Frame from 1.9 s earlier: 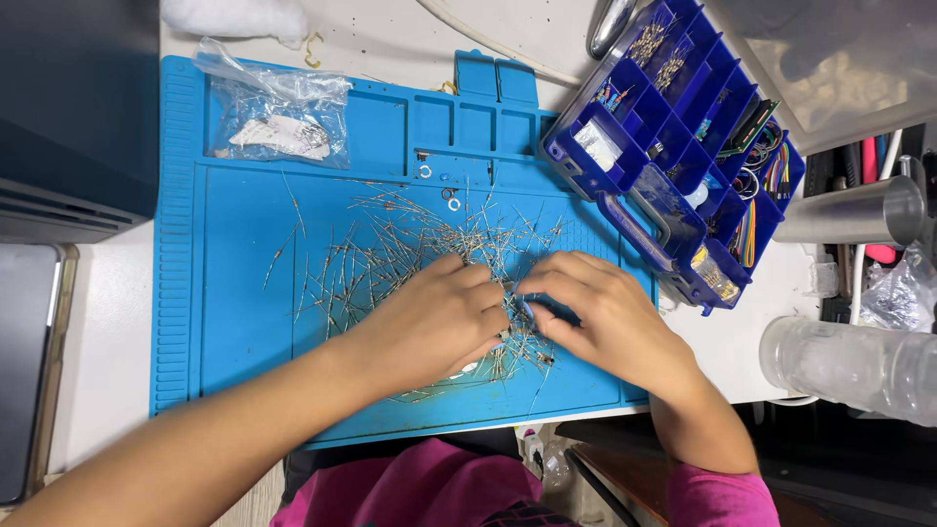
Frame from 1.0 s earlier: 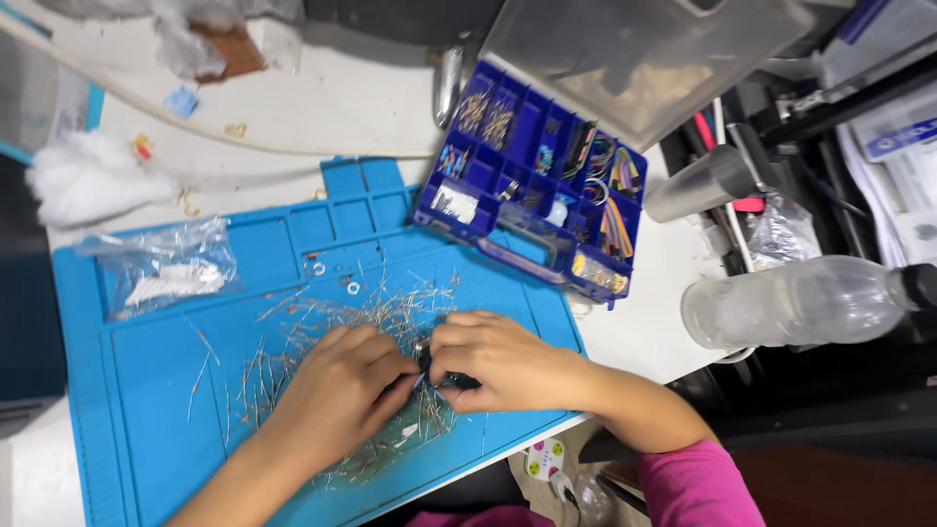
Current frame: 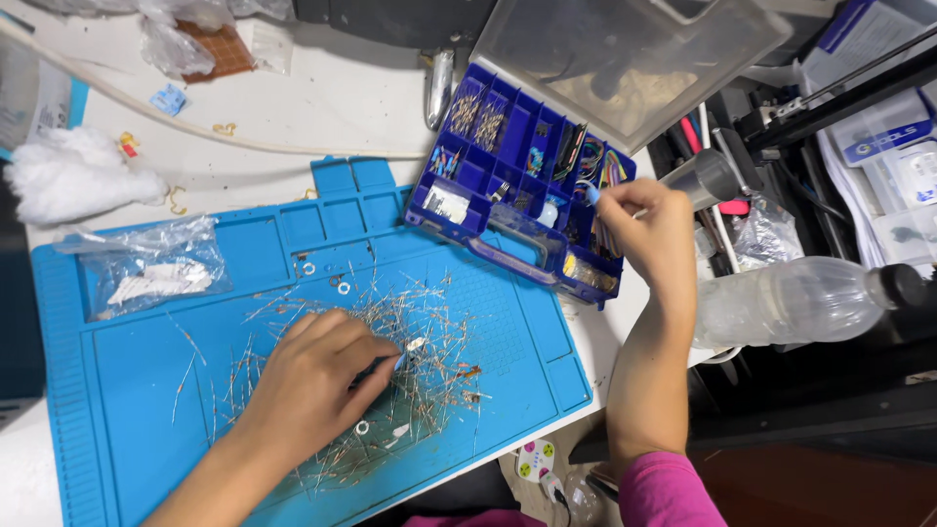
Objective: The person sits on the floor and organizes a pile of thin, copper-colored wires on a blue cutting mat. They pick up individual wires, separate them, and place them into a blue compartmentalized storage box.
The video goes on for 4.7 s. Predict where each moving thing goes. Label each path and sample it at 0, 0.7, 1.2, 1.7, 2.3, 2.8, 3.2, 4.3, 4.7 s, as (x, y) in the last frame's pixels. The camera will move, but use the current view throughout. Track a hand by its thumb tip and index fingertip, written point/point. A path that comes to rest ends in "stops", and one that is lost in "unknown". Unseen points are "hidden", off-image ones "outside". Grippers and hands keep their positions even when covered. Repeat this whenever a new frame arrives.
small orange component with wire legs: (468, 372) (468, 372) (473, 366) (551, 283) (425, 347) (448, 321) (444, 325) (592, 222) hidden
left hand: (395, 361)/(394, 359) (392, 356)/(393, 353) (398, 364)/(393, 358) (394, 367)/(392, 363) (398, 369)/(407, 346) (385, 356)/(385, 362) (404, 377)/(399, 348) (392, 365)/(382, 370) (379, 351)/(369, 354)
right hand: (605, 201)/(596, 210) (486, 378)/(484, 366) (489, 370)/(487, 368) (571, 286)/(557, 280) (448, 347)/(440, 342) (464, 320)/(457, 316) (457, 324)/(451, 319) (594, 229)/(597, 231) (578, 230)/(585, 235)

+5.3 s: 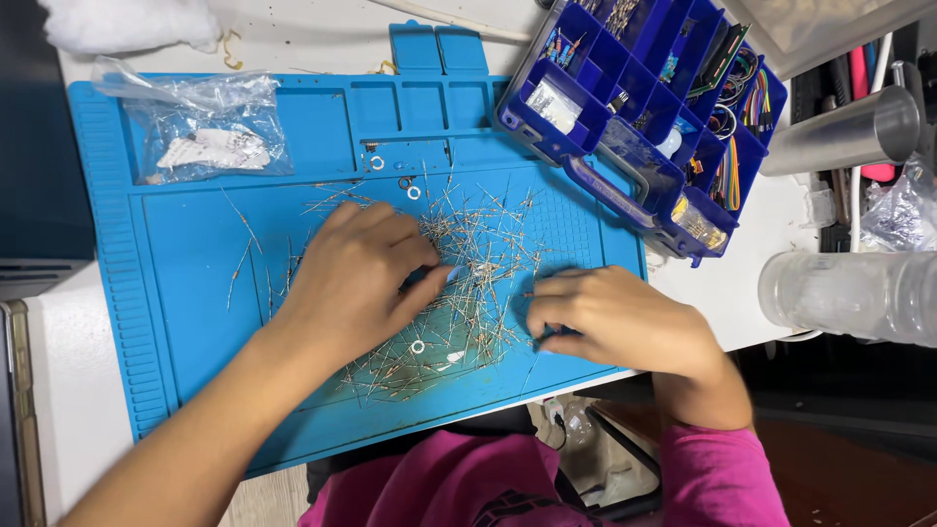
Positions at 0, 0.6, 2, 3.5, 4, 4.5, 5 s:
small dark brown component with wire legs: (537, 344) (600, 326) hidden hidden hidden hidden hidden
small bunch of thin copper-colored wire diodes: hidden hidden hidden hidden (460, 282) (466, 274) (438, 268)
left hand: (451, 273)/(430, 272) (448, 277)/(433, 275) (436, 263)/(432, 268) (421, 292)/(418, 264) (423, 285)/(421, 276) (432, 289)/(429, 277) (432, 286)/(431, 282)
right hand: (538, 353)/(547, 338) (625, 338)/(612, 333) (657, 155)/(661, 155) (462, 275)/(457, 260) (474, 273)/(467, 268) (482, 270)/(485, 265) (451, 268)/(437, 255)

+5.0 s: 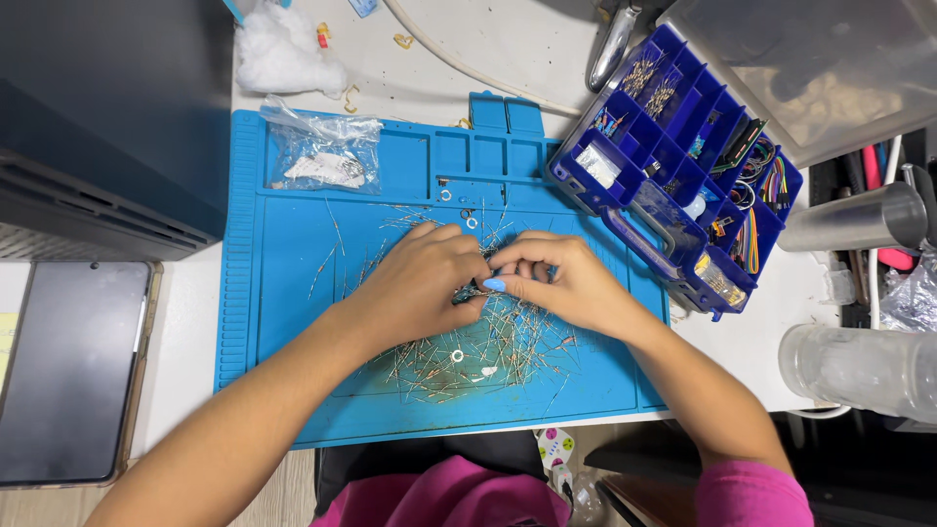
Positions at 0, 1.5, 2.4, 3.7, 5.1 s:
small bunch of thin copper-colored wire diodes: (486, 281) (500, 280) (517, 265) (543, 248) (526, 272)
left hand: (478, 297)/(478, 293) (463, 239)/(476, 238) (507, 292)/(510, 284) (507, 293)/(515, 273) (522, 275)/(525, 272)
right hand: (497, 282)/(487, 269) (512, 286)/(503, 275) (526, 255)/(523, 257) (549, 244)/(552, 238) (535, 267)/(535, 261)

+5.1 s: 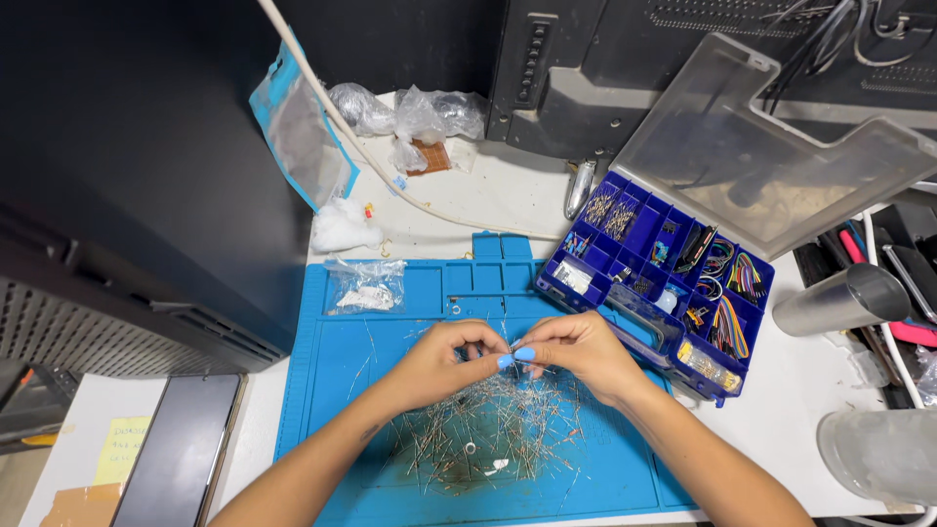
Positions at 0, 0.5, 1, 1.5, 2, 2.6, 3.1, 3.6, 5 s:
left hand: (506, 361)/(510, 358) (504, 369)/(504, 368) (504, 356)/(504, 368) (500, 359)/(505, 365) (508, 356)/(507, 351) (508, 355)/(511, 348) (510, 364)/(510, 363) (512, 380)/(512, 383) (482, 385)/(479, 372)

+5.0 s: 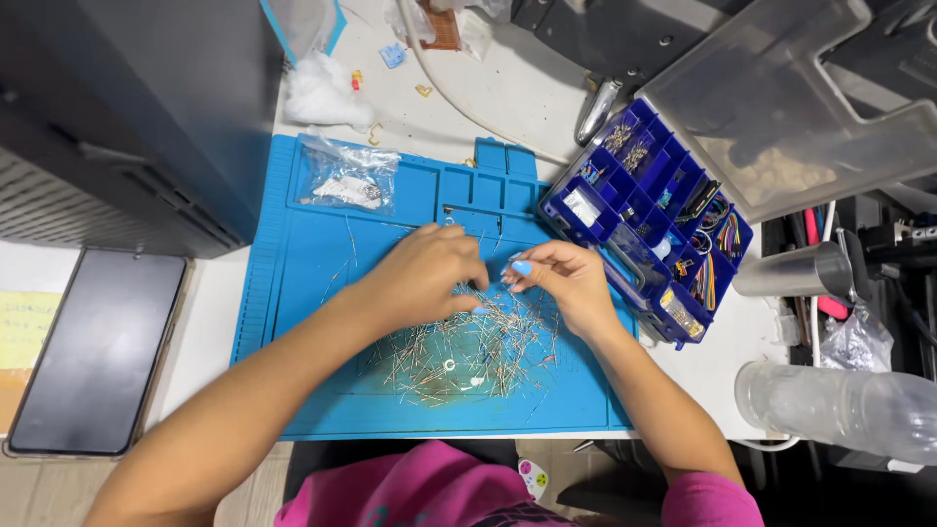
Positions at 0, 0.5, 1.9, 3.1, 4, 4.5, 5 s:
small bunch of thin copper-colored wire diodes: (511, 271) (541, 282) (546, 273) (522, 298) (518, 299) (541, 312) (527, 331)
left hand: (476, 307)/(475, 294) (479, 318)/(474, 314) (501, 264)/(509, 256) (509, 311)/(515, 310) (519, 293)/(514, 294) (530, 326)/(525, 322) (523, 332)/(510, 360)
right hand: (517, 266)/(517, 263) (546, 275)/(545, 274) (552, 274)/(548, 275) (522, 294)/(517, 292) (510, 313)/(504, 309) (524, 299)/(523, 302) (526, 330)/(520, 319)

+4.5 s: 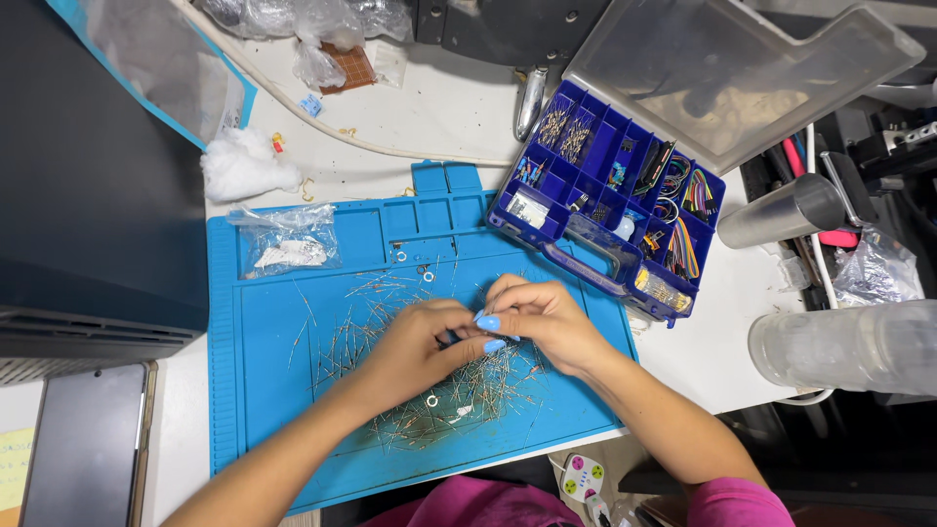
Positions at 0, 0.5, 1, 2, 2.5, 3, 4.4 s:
small bunch of thin copper-colored wire diodes: (495, 332) (483, 356) (566, 168) (558, 139) stops
left hand: (493, 346)/(489, 343) (487, 355)/(480, 386) (467, 319)/(477, 329) (443, 318)/(446, 318) (450, 345)/(454, 329) (450, 370)/(456, 342) (453, 358)/(460, 340)
right hand: (486, 318)/(486, 322) (491, 351)/(484, 341) (589, 144)/(588, 142) (576, 89)/(575, 90) (536, 178)/(538, 184) (500, 337)/(491, 327) (501, 329)/(497, 318)

